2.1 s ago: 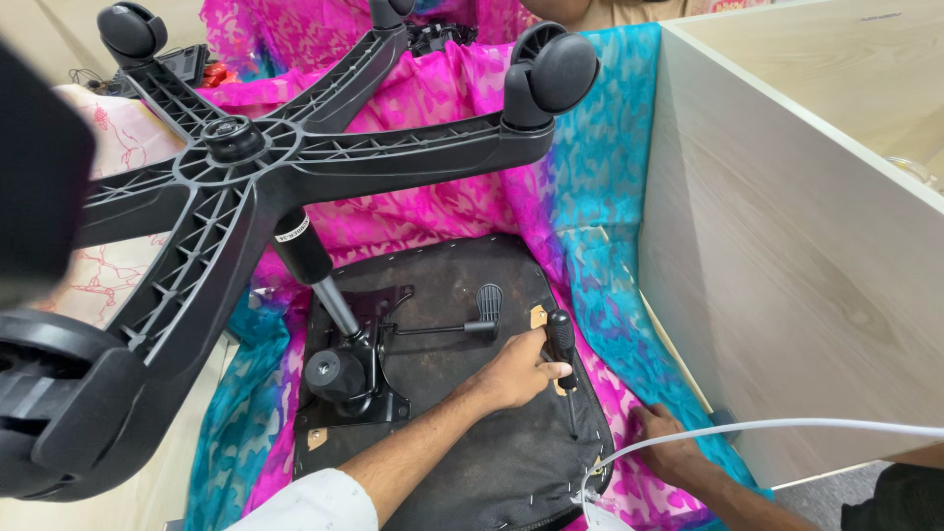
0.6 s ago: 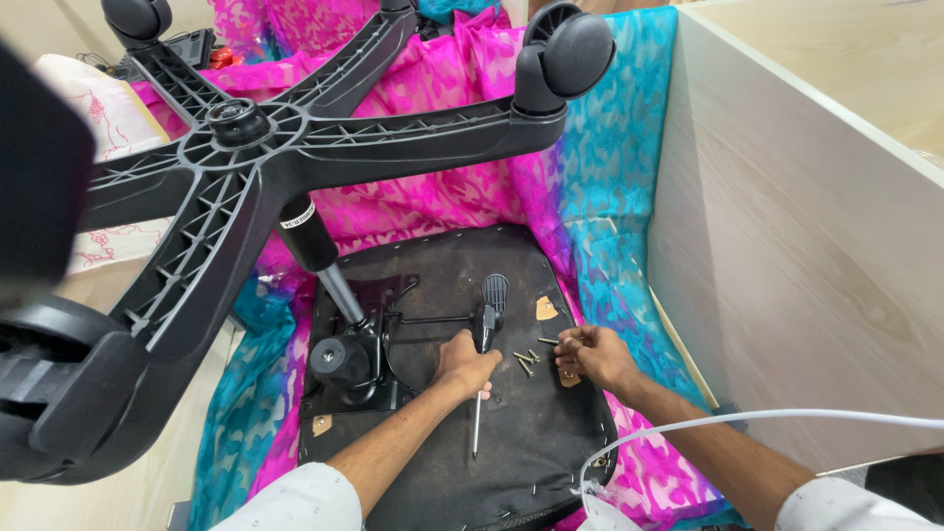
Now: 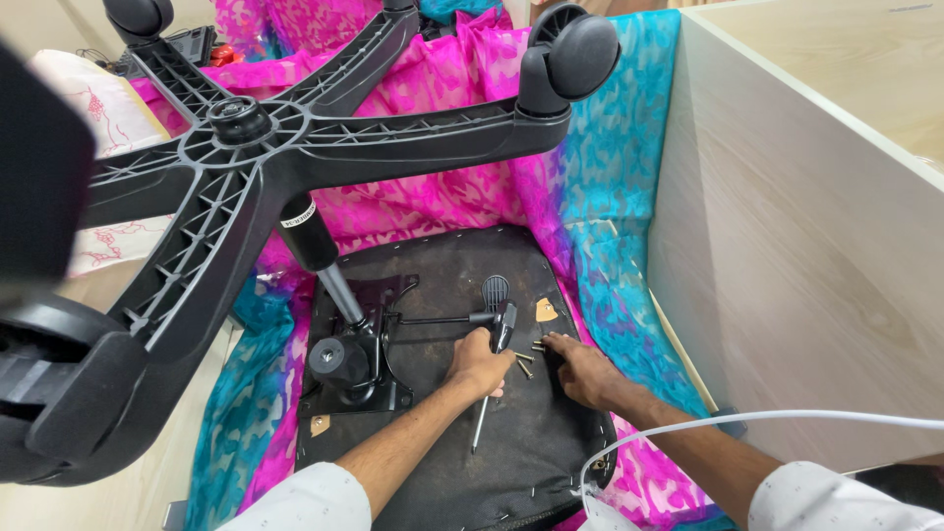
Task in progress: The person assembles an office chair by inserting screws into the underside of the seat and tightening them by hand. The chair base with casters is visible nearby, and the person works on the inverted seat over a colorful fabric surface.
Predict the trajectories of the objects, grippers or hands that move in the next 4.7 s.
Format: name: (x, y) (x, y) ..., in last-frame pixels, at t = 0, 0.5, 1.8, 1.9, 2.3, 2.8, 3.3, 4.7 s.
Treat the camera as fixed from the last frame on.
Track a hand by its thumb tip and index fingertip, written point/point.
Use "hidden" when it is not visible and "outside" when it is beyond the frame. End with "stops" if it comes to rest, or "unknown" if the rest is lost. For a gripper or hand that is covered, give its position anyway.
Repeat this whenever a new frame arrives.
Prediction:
black-handled screwdriver: (493, 369) (486, 369) (566, 310) (573, 309) (583, 314) (589, 314) (586, 319) (598, 312)
brass screw: (538, 347) (508, 368) (543, 309) (546, 311) hidden hidden hidden hidden
left hand: (509, 355)/(500, 356) (500, 354)/(490, 355) (558, 332)/(551, 308) (562, 331)/(556, 310) (570, 336)/(565, 315) (577, 331)/(569, 306) (576, 337)/(567, 306) (592, 335)/(595, 310)
right hand: (564, 375)/(547, 335) (512, 384)/(512, 355) (554, 310)/(575, 298) (564, 312)/(581, 297) (575, 318)/(589, 302) (584, 318)/(593, 303) (579, 334)/(582, 319) (590, 310)/(601, 297)

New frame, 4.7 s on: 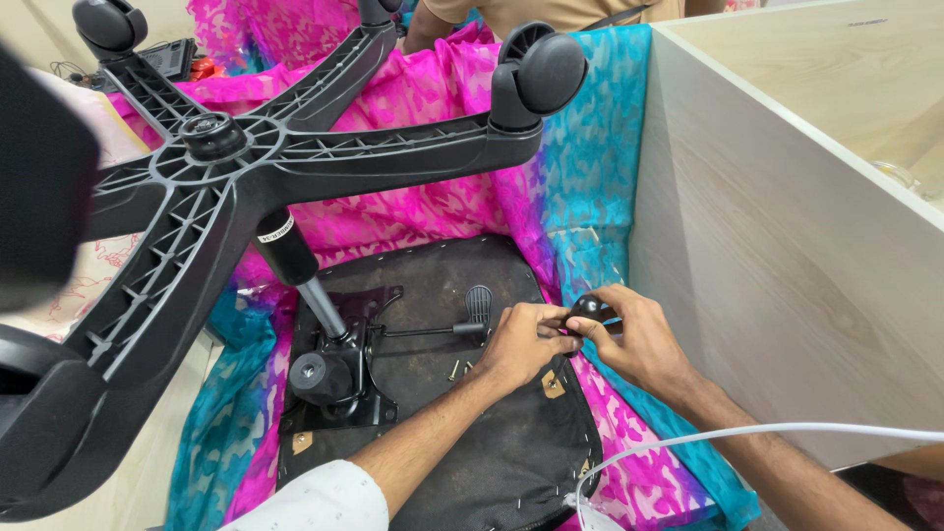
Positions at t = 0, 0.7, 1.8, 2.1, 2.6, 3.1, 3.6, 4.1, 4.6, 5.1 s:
black-handled screwdriver: (580, 322) (569, 326) (556, 329) (559, 328) (563, 322) (564, 324) (570, 323) (574, 324) stops
left hand: (575, 344)/(577, 319) (569, 341)/(568, 327) (556, 343)/(566, 326) (561, 346)/(560, 324) (569, 346)/(564, 328) (565, 340)/(560, 316) (575, 334)/(579, 307) (573, 335)/(584, 309) (578, 337)/(591, 312) (581, 338)/(585, 310)
right hand: (572, 320)/(583, 307) (569, 329)/(567, 306) (557, 317)/(554, 302) (555, 310)/(556, 296) (553, 312)/(555, 296) (564, 307)/(560, 300) (573, 307)/(573, 297) (581, 314)/(582, 300) stops

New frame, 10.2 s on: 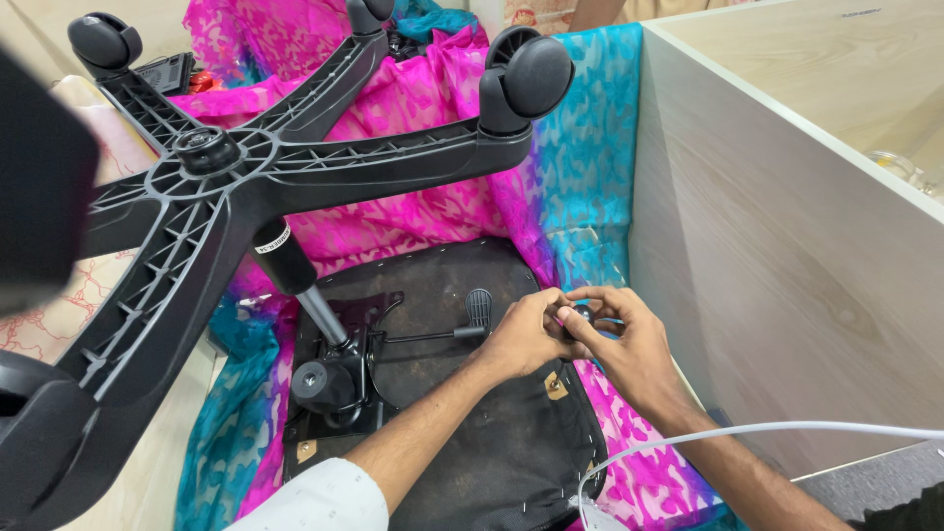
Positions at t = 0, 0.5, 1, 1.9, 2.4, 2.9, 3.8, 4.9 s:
left hand: (583, 350)/(572, 314) (581, 343)/(580, 316) (586, 346)/(586, 308) (589, 342)/(580, 319) (587, 339)/(578, 314) (581, 330)/(586, 288) (584, 345)/(570, 311) (576, 335)/(589, 317)
right hand: (565, 313)/(573, 294) (577, 309)/(567, 297) (584, 316)/(575, 302) (575, 306)/(579, 292) (578, 303)/(584, 294) (602, 305)/(591, 290) (573, 306)/(579, 299) (584, 312)/(585, 292)

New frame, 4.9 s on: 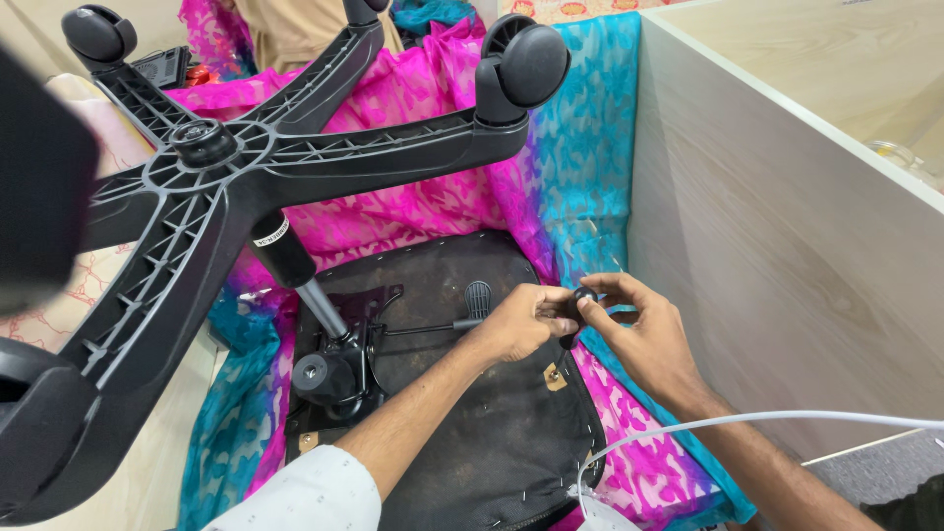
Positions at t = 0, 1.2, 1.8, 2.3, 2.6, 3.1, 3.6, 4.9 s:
left hand: (576, 326)/(589, 308) (579, 323)/(588, 296) (578, 324)/(582, 298) (575, 323)/(578, 288) (576, 324)/(570, 296) (579, 332)/(573, 298) (577, 328)/(571, 299) (577, 326)/(578, 303)

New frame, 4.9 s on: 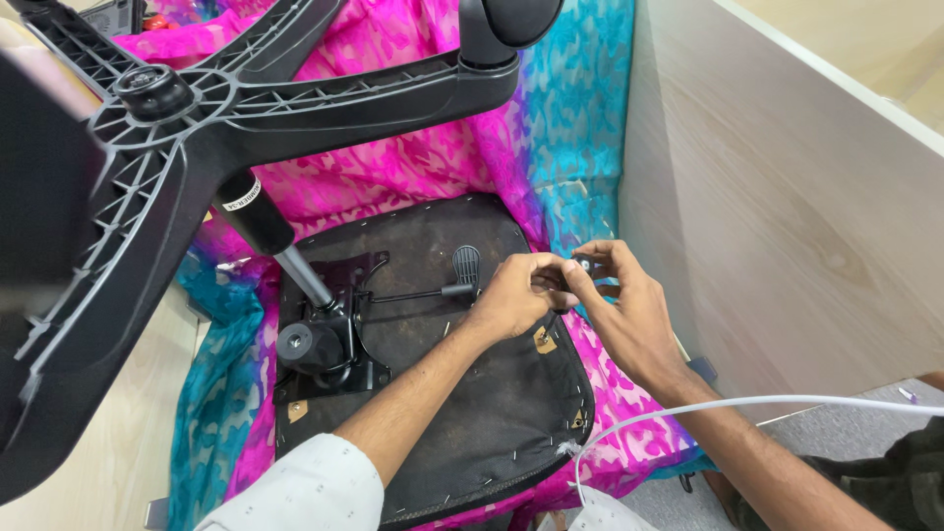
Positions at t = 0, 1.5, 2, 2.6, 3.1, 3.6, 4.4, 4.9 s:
right hand: (576, 267)/(583, 255) (560, 269)/(574, 250) (564, 267)/(568, 245) (568, 267)/(569, 243) (560, 265)/(567, 246) (566, 264)/(575, 250) (568, 267)/(574, 248) (554, 273)/(556, 249)

